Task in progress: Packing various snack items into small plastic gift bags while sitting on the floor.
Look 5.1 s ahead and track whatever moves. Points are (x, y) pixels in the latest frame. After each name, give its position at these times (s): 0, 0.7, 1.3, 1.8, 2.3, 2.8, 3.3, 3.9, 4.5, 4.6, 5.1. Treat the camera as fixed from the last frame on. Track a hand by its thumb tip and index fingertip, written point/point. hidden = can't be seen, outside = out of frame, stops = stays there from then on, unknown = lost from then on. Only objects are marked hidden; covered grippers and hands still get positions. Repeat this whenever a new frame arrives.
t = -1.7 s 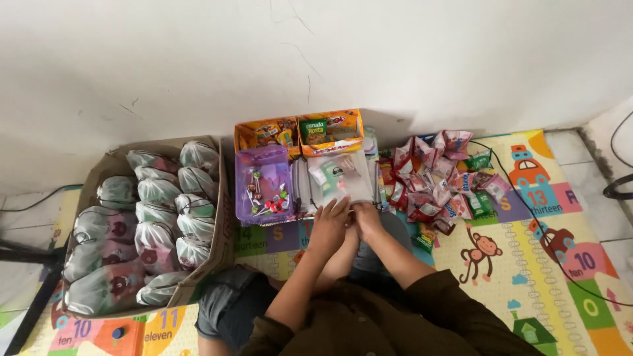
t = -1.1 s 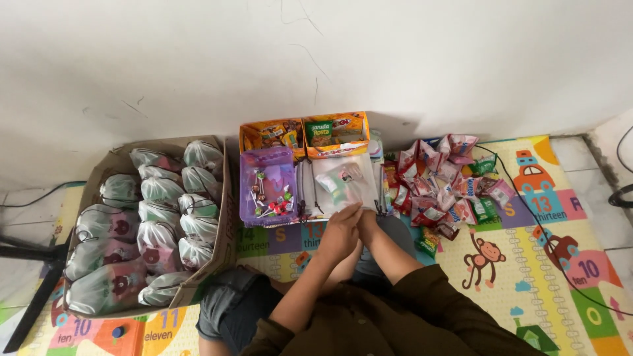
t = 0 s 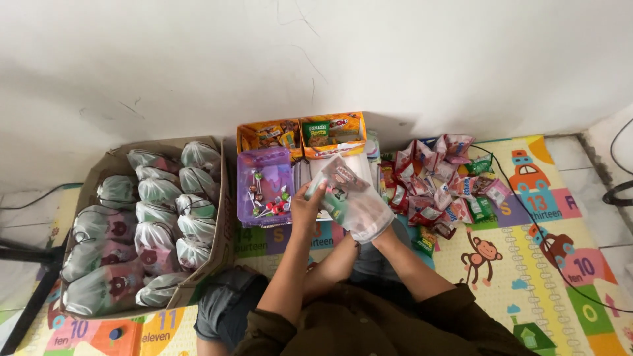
translucent bear-print drawstring bag with green snacks: (348, 197) (337, 196) (349, 209) (355, 205) (345, 205) (344, 207) (334, 197) (332, 197) (331, 193) stops
left hand: (323, 184)/(318, 181) (308, 185)/(306, 187) (313, 212)/(329, 183) (353, 237)/(340, 205) (333, 206)/(327, 206) (314, 190)/(322, 195) (313, 185)/(309, 172) (297, 184)/(299, 176) (270, 179)/(274, 179) (256, 178)/(261, 177) (329, 189)/(325, 181)
right hand: (352, 212)/(348, 200) (380, 205)/(385, 191) (351, 219)/(348, 192) (357, 211)/(361, 206) (361, 194)/(361, 188) (369, 186)/(369, 191) (358, 185)/(360, 180) (376, 176)/(373, 172) (400, 168)/(395, 168) (404, 168)/(399, 167) (398, 169)/(392, 167)

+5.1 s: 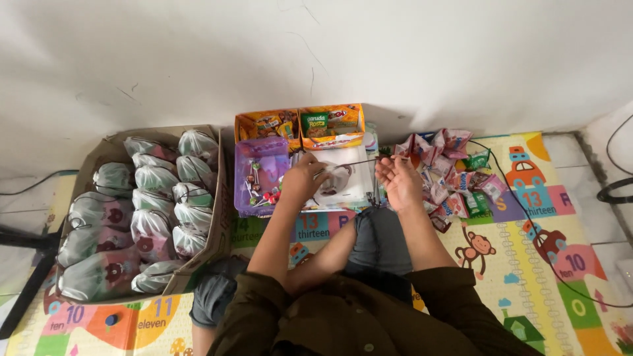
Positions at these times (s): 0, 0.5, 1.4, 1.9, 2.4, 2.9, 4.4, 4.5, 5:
translucent bear-print drawstring bag with green snacks: (333, 179) (337, 183) (299, 175) (211, 172) (87, 182) (104, 176) (109, 183) stops
left hand: (328, 177)/(324, 169) (335, 164)/(334, 160) (301, 198)/(279, 157) (214, 196)/(196, 174) (105, 183)/(81, 193) (128, 177)/(102, 190) (309, 179)/(294, 160) (307, 182)/(294, 164) (337, 199)/(330, 180)
right hand: (399, 158)/(393, 156) (348, 209)/(348, 181) (315, 201)/(316, 180) (243, 197)/(239, 165) (249, 189)/(243, 176) (274, 193)/(269, 184) (310, 174)/(314, 174) (315, 175)/(318, 175) (357, 194)/(359, 200)

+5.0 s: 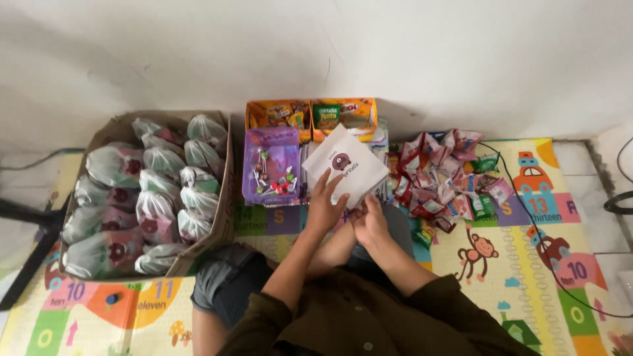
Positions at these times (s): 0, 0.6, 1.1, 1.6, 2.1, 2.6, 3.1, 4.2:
red and yellow snack packet: hidden hidden hidden (418, 163) (418, 163) (418, 163) (421, 158) (457, 165)
left hand: (348, 195)/(342, 175) (341, 200)/(344, 194) (341, 193)/(347, 188) (338, 198)/(345, 196) (334, 194)/(342, 191) (342, 190)/(346, 182) (349, 174)/(356, 166) (365, 175)/(372, 168)
right hand: (369, 191)/(370, 198) (355, 201)/(355, 204) (351, 210)/(348, 201) (345, 197)/(346, 193) (333, 194)/(332, 194) (429, 213)/(429, 205) (415, 169)/(420, 155) (468, 166)/(466, 168)

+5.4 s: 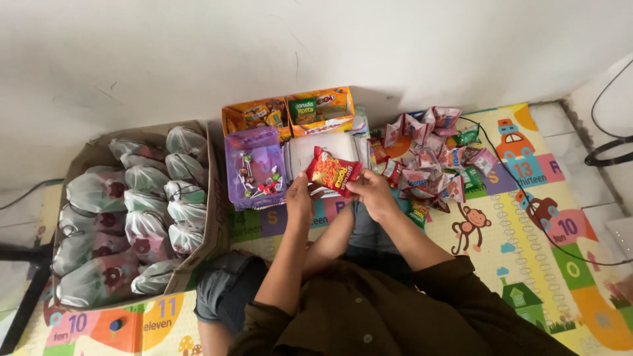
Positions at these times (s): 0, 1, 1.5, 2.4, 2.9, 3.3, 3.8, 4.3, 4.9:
red and yellow snack packet: (333, 172) (347, 202) (348, 196) (328, 169) (328, 163) (323, 158) (327, 155) (326, 161) (326, 161)
left hand: (302, 173)/(311, 172) (319, 193)/(320, 188) (331, 195)/(330, 192) (333, 198)/(336, 193) (332, 198)/(333, 193) (326, 205)/(326, 183) (323, 198)/(323, 185) (349, 182)/(334, 161) (370, 178)/(364, 154)
right hand: (346, 184)/(350, 174) (358, 213)/(360, 205) (353, 203)/(357, 198) (340, 196)/(340, 189) (327, 196)/(330, 201) (330, 192)/(329, 190) (326, 190)/(324, 190) (420, 188)/(412, 181) (474, 184)/(474, 183)

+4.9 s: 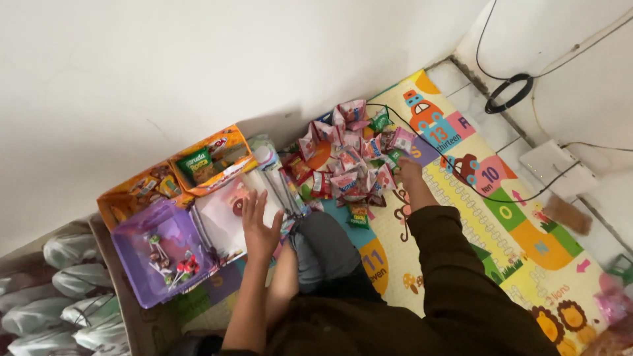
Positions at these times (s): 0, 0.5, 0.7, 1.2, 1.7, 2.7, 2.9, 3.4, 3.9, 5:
translucent bear-print drawstring bag: (237, 211) (237, 211) (237, 211) (237, 211) (237, 211) (235, 217) (236, 215) (234, 212) (240, 211) (249, 204)
brown snack packet: (389, 140) (390, 135) (385, 138) (292, 207) (225, 255) (265, 260) (279, 263) (265, 248) (240, 229) (235, 220)
left hand: (283, 210)/(265, 191) (278, 205)/(262, 185) (280, 203)/(265, 184) (266, 205)/(264, 195) (212, 241)/(216, 239) (238, 258)/(236, 252) (251, 263)/(244, 248) (247, 250)/(244, 248) (254, 252)/(251, 249) (212, 233)/(221, 224)
right hand: (399, 157)/(400, 155) (384, 153)/(384, 141) (381, 151)/(380, 143) (310, 193)/(313, 193) (249, 224)/(256, 220) (292, 237)/(298, 237) (302, 238)/(308, 238) (289, 233)/(293, 234) (268, 224)/(270, 220) (251, 213)/(247, 205)

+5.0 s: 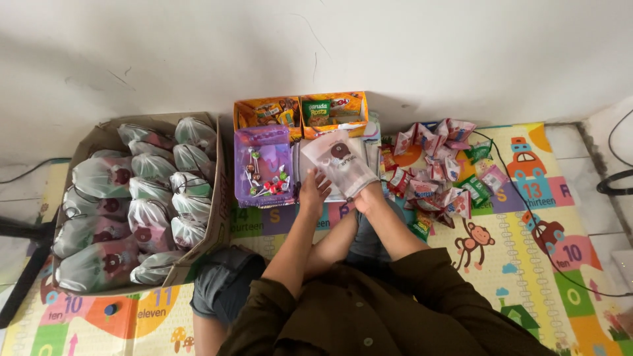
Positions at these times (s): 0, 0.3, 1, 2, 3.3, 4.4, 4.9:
translucent bear-print drawstring bag: (340, 165) (339, 163) (347, 170) (336, 177) (330, 175) (346, 163) (346, 163)
red and yellow snack packet: (331, 153) (332, 152) (335, 157) (328, 161) (317, 164) (333, 153) (333, 153)
brown snack packet: (344, 166) (338, 165) (343, 169) (337, 171) (338, 162) (356, 158) (356, 158)
pink and white snack packet: (460, 204) (460, 204) (460, 204) (460, 204) (460, 204) (460, 204) (470, 183)
left hand: (310, 171)/(315, 169) (314, 159)/(319, 152) (339, 171)/(334, 165) (331, 175)/(325, 171) (348, 195)/(336, 171) (352, 175)/(349, 154) (356, 175)/(354, 156)
right hand: (354, 169)/(350, 162) (356, 178)/(353, 169) (346, 183)/(346, 173) (338, 186)/(336, 162) (363, 175)/(361, 162) (419, 216)/(423, 200) (470, 186)/(483, 180)

